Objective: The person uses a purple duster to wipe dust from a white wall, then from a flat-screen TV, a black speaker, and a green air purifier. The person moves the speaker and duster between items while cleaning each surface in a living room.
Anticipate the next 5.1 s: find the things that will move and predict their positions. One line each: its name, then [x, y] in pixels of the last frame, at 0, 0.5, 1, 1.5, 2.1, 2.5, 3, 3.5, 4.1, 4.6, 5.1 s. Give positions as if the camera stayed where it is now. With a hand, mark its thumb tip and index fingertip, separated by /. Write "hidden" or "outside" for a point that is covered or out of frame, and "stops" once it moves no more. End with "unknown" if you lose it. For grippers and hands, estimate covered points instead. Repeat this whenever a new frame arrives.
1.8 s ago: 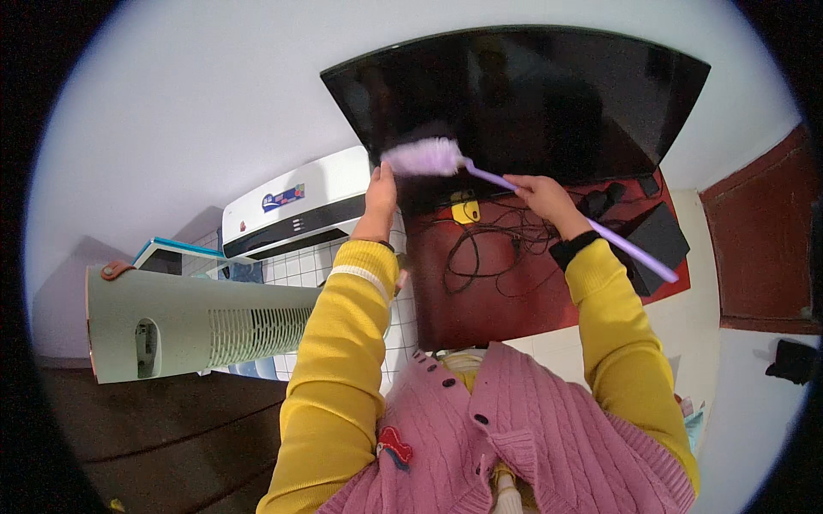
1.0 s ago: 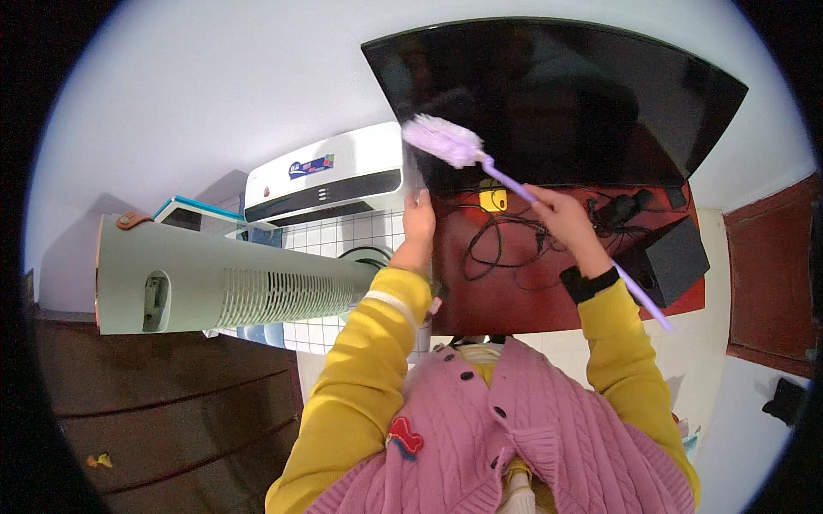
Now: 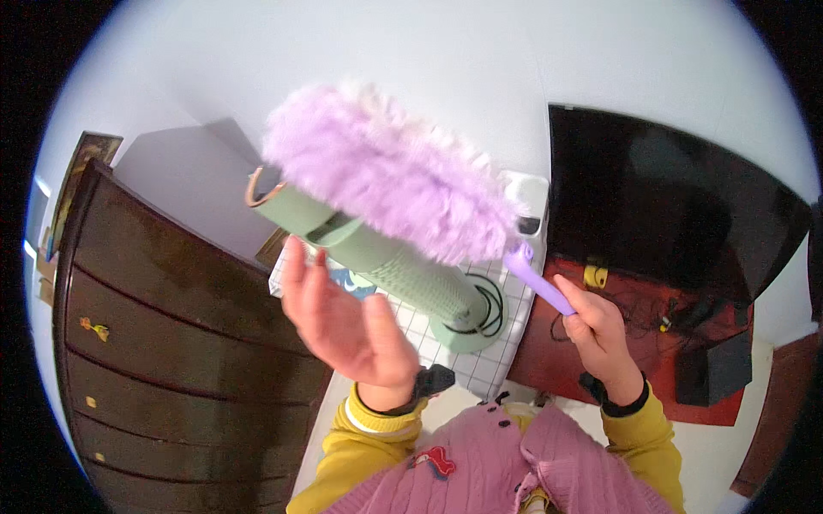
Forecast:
purple fluffy duster: [517, 260] [513, 87] [420, 113] [406, 205] [442, 282] [437, 310] [466, 322] [469, 337] [478, 346] [475, 366] [487, 378]
left hand: [371, 290]/[309, 257] [289, 199]/[251, 166] [310, 205]/[266, 172] [315, 208]/[295, 177] [286, 254]/[298, 219] [299, 261]/[315, 228] [329, 264]/[335, 234] [349, 272]/[359, 249] [379, 284]/[395, 269] [426, 310]/[423, 290] [432, 319]/[431, 302]
right hand: [563, 318]/[555, 278] [669, 244]/[606, 151] [677, 216]/[488, 59] [527, 345]/[466, 287] [502, 372]/[476, 341] [491, 376]/[465, 345] [497, 396]/[479, 366] [500, 400]/[481, 372] [502, 404]/[488, 374] [500, 408]/[488, 380] [510, 405]/[500, 380]

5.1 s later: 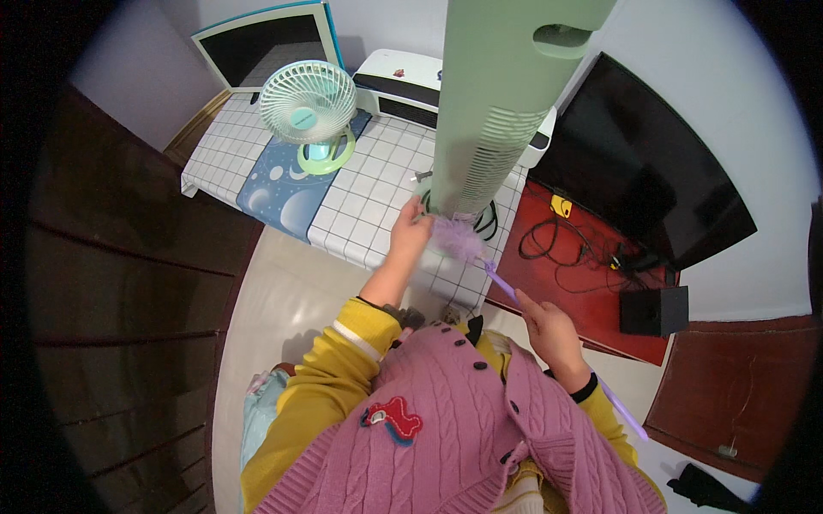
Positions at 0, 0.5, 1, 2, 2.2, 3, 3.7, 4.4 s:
purple fluffy duster: [504, 285] [507, 286] [571, 238] [614, 191] [554, 219] [582, 178] [695, 74] [641, 153]
left hand: [428, 214]/[421, 196] [416, 207]/[408, 205] [435, 174]/[411, 136] [508, 158]/[431, 59] [512, 131]/[406, 37] [504, 23]/outside [514, 32]/outside [589, 57]/[650, 12]
right hand: [529, 315]/[521, 287] [533, 313]/[523, 287] [600, 287]/[596, 259] [606, 262]/[618, 231] [575, 268]/[577, 237] [596, 248]/[607, 210] [728, 161]/[727, 120] [654, 234]/[663, 196]

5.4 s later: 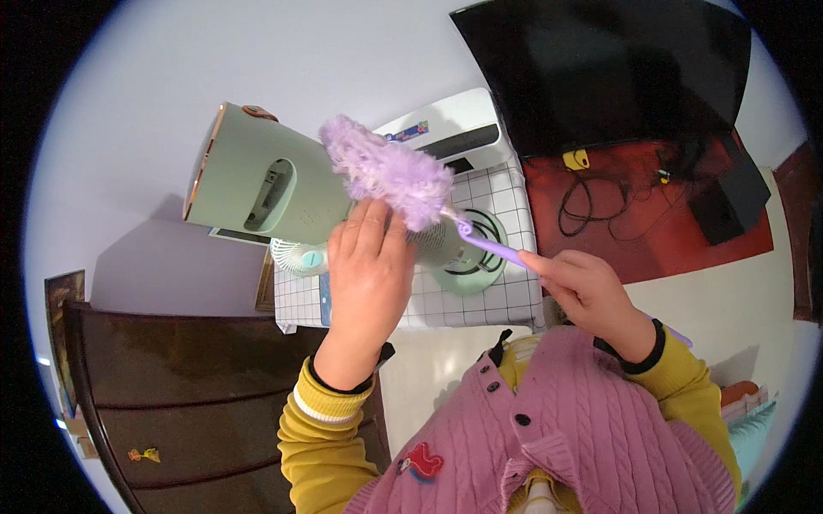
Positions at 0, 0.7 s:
purple fluffy duster: [478, 242] [505, 254]
left hand: [404, 250]/[400, 207] [478, 279]/[462, 241]

